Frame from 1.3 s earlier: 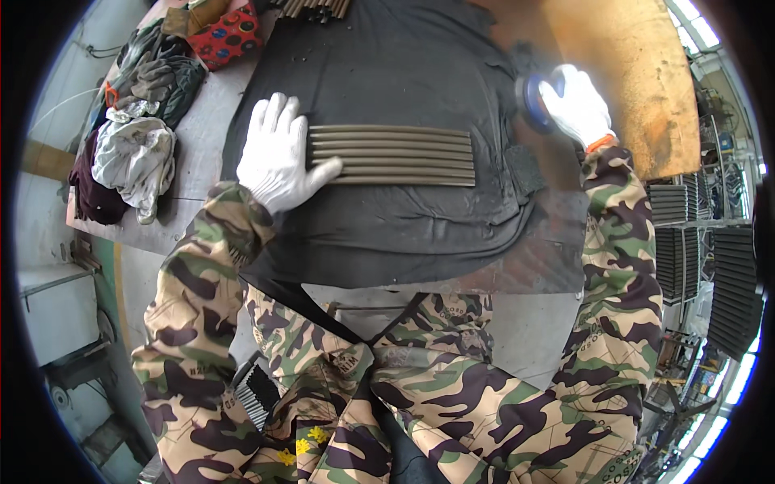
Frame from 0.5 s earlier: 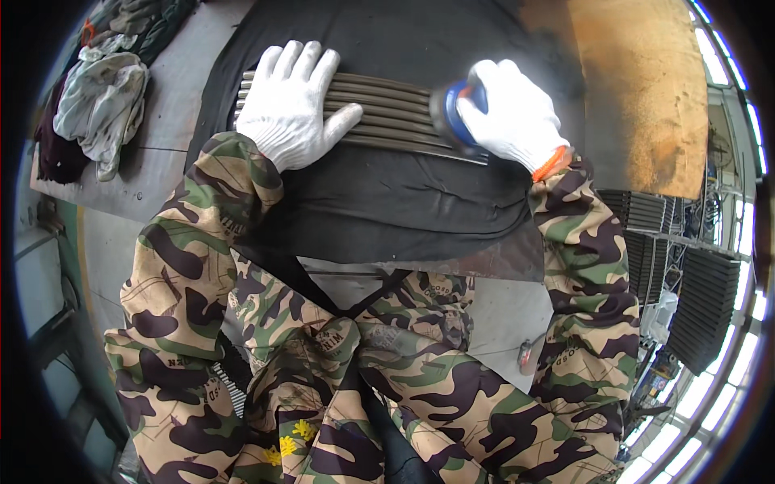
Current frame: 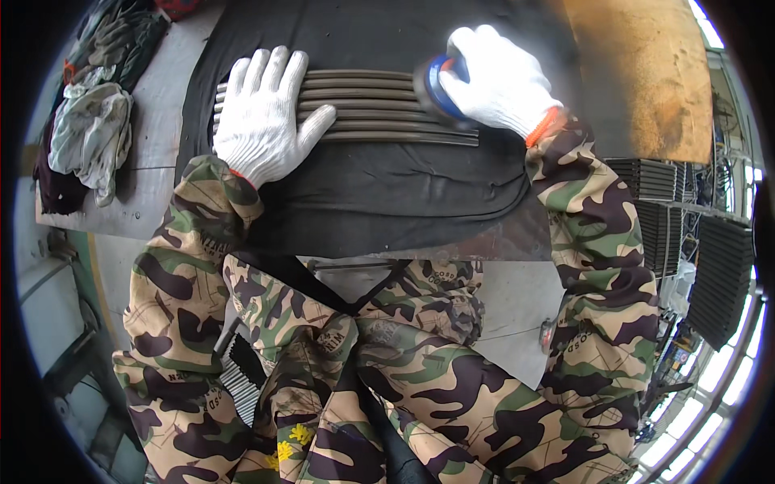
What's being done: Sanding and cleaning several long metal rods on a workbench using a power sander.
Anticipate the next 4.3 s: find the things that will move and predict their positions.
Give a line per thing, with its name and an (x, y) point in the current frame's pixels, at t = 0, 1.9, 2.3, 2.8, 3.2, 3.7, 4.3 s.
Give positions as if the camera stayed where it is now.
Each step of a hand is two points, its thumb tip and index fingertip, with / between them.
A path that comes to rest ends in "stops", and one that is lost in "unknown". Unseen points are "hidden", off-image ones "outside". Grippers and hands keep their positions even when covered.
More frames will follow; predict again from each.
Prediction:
blue power sander: (444, 90) hidden (405, 96) (423, 93) (442, 86) (404, 104) (394, 97)
bunch of long metal rods: (346, 105) (319, 103) (350, 108) stops
left hand: (324, 108)/(299, 56) (289, 93)/(286, 52) (318, 106)/(305, 61) (325, 111)/(307, 62) (330, 99)/(313, 53) (330, 86)/(313, 45) (335, 89)/(317, 53)
right hand: (445, 75)/(454, 56) (364, 87)/(371, 85) (407, 75)/(412, 52) (432, 74)/(438, 53) (447, 79)/(451, 59) (412, 88)/(414, 65) (394, 76)/(399, 55)

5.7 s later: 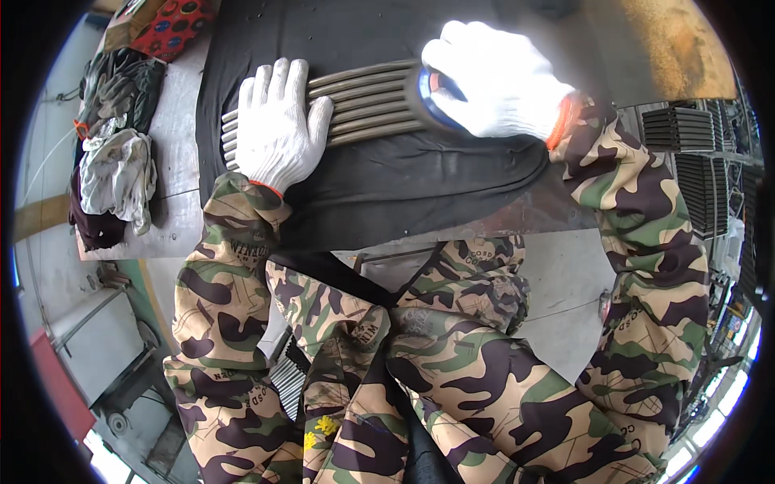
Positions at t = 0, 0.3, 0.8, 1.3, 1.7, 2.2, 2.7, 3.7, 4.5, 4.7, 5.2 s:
blue power sander: (436, 93) (439, 88) (432, 82) (417, 84) (392, 88) (383, 99) (359, 82) (355, 103) (367, 96) (358, 88) (341, 92)
bunch of long metal rods: (355, 105) (356, 101) (352, 108) (335, 113) (335, 110) (338, 105) (336, 112) (337, 120) (340, 121) (344, 124) (332, 123)
left hand: (320, 98)/(299, 62) (319, 97)/(297, 59) (327, 105)/(304, 66) (303, 106)/(285, 71) (299, 97)/(270, 66) (304, 82)/(274, 56) (302, 93)/(273, 64) (300, 110)/(278, 77) (294, 120)/(272, 89) stops
right hand: (437, 76)/(435, 52) (437, 70)/(435, 45) (433, 58)/(430, 40) (415, 68)/(414, 47) (385, 74)/(384, 51) (379, 79)/(373, 59) (352, 70)/(350, 47) (351, 80)/(347, 57) (364, 76)/(360, 53) (350, 74)/(349, 53) (336, 80)/(331, 55)

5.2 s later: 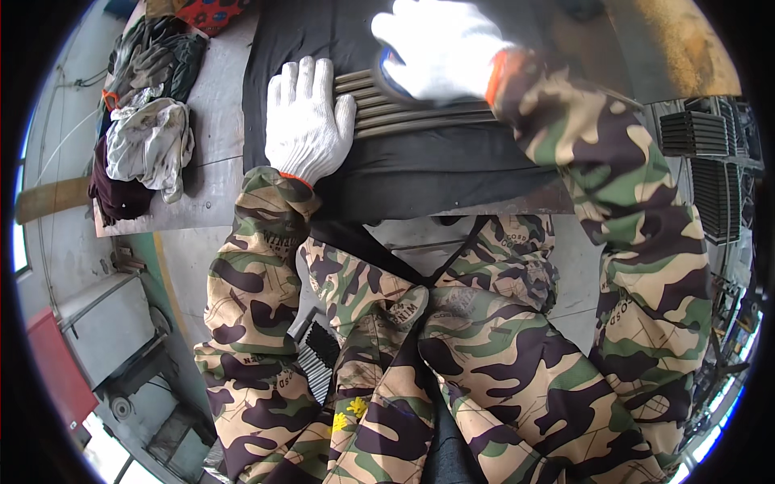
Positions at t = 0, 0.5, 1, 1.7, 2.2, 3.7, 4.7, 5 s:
blue power sander: (396, 73) (401, 82) (406, 91) (405, 70) (417, 85) (492, 72) (466, 72) (462, 78)
bunch of long metal rods: (383, 103) (384, 100) (386, 103) (383, 94) (390, 92) (398, 94) (396, 111) (400, 111)
left hand: (346, 97)/(325, 61) (349, 87)/(330, 55) (350, 90)/(332, 64) (345, 78)/(328, 52) (346, 71)/(330, 46) (335, 80)/(319, 49) (342, 112)/(321, 70) (349, 110)/(326, 70)
right hand: (393, 60)/(387, 36) (393, 58)/(401, 40) (401, 67)/(412, 46) (399, 52)/(407, 33) (412, 62)/(420, 41) (494, 62)/(492, 41) (470, 63)/(466, 41) (463, 61)/(459, 38)

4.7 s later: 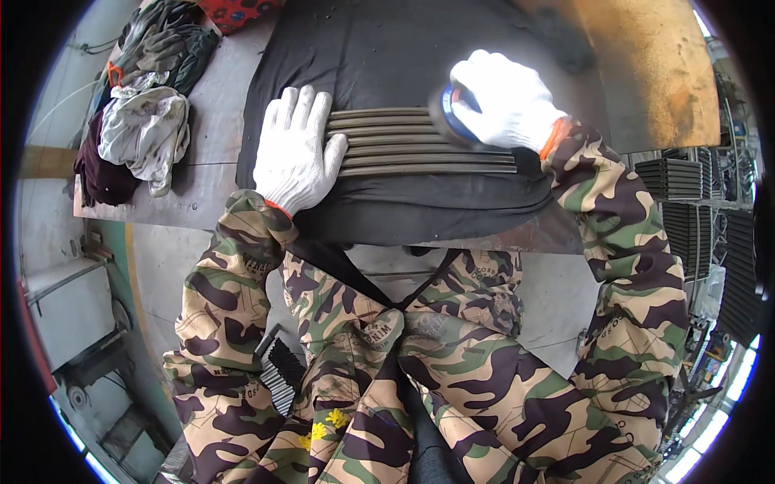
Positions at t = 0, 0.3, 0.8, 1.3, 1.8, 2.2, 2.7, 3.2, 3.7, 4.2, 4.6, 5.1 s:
blue power sander: (458, 113) (453, 118) (432, 103) (417, 110) (404, 133) (415, 129) (445, 116) (481, 119) (481, 117) (481, 124) (480, 120) (472, 115)
bunch of long metal rods: (387, 142) (392, 142) (401, 137) (392, 134) (382, 131) (387, 126) (396, 123) (398, 122) (399, 124) (399, 133) stops
left hand: (337, 135)/(325, 92) (344, 134)/(330, 92) (343, 131)/(330, 90) (349, 121)/(338, 83) (341, 111)/(330, 78) (345, 104)/(330, 74) (371, 94)/(353, 72) (369, 93)/(353, 63) (365, 105)/(352, 75) (367, 129)/(350, 87) stops
right hand: (462, 105)/(462, 84) (457, 102)/(456, 81) (424, 94)/(425, 73) (416, 98)/(416, 75) (405, 113)/(404, 90) (419, 111)/(419, 89) (447, 103)/(457, 86) (483, 109)/(493, 93) (482, 107)/(491, 92) (479, 108)/(487, 93) (481, 111)/(486, 93) (474, 109)/(472, 87)

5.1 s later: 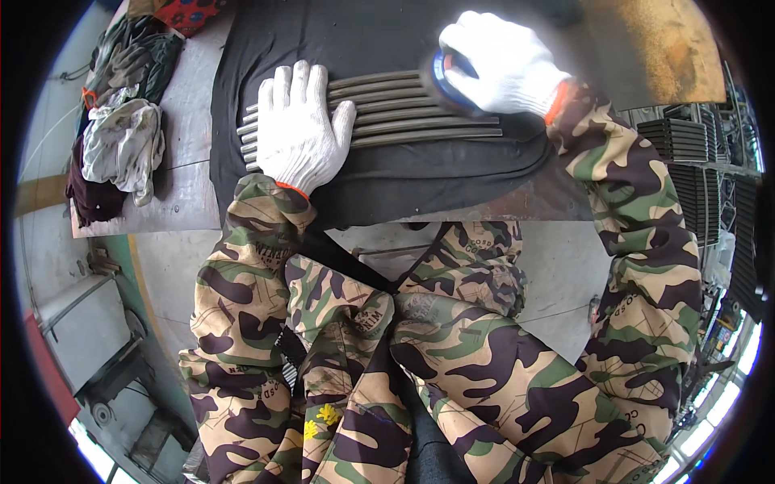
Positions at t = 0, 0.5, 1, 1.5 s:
blue power sander: (451, 80) (430, 87) (416, 108) (398, 103)
bunch of long metal rods: (369, 110) (366, 111) (368, 113) (352, 110)
left hand: (344, 104)/(317, 67) (347, 104)/(321, 66) (347, 105)/(322, 67) (312, 100)/(288, 65)
right hand: (452, 72)/(448, 49) (431, 74)/(427, 53) (418, 90)/(412, 66) (399, 89)/(395, 65)

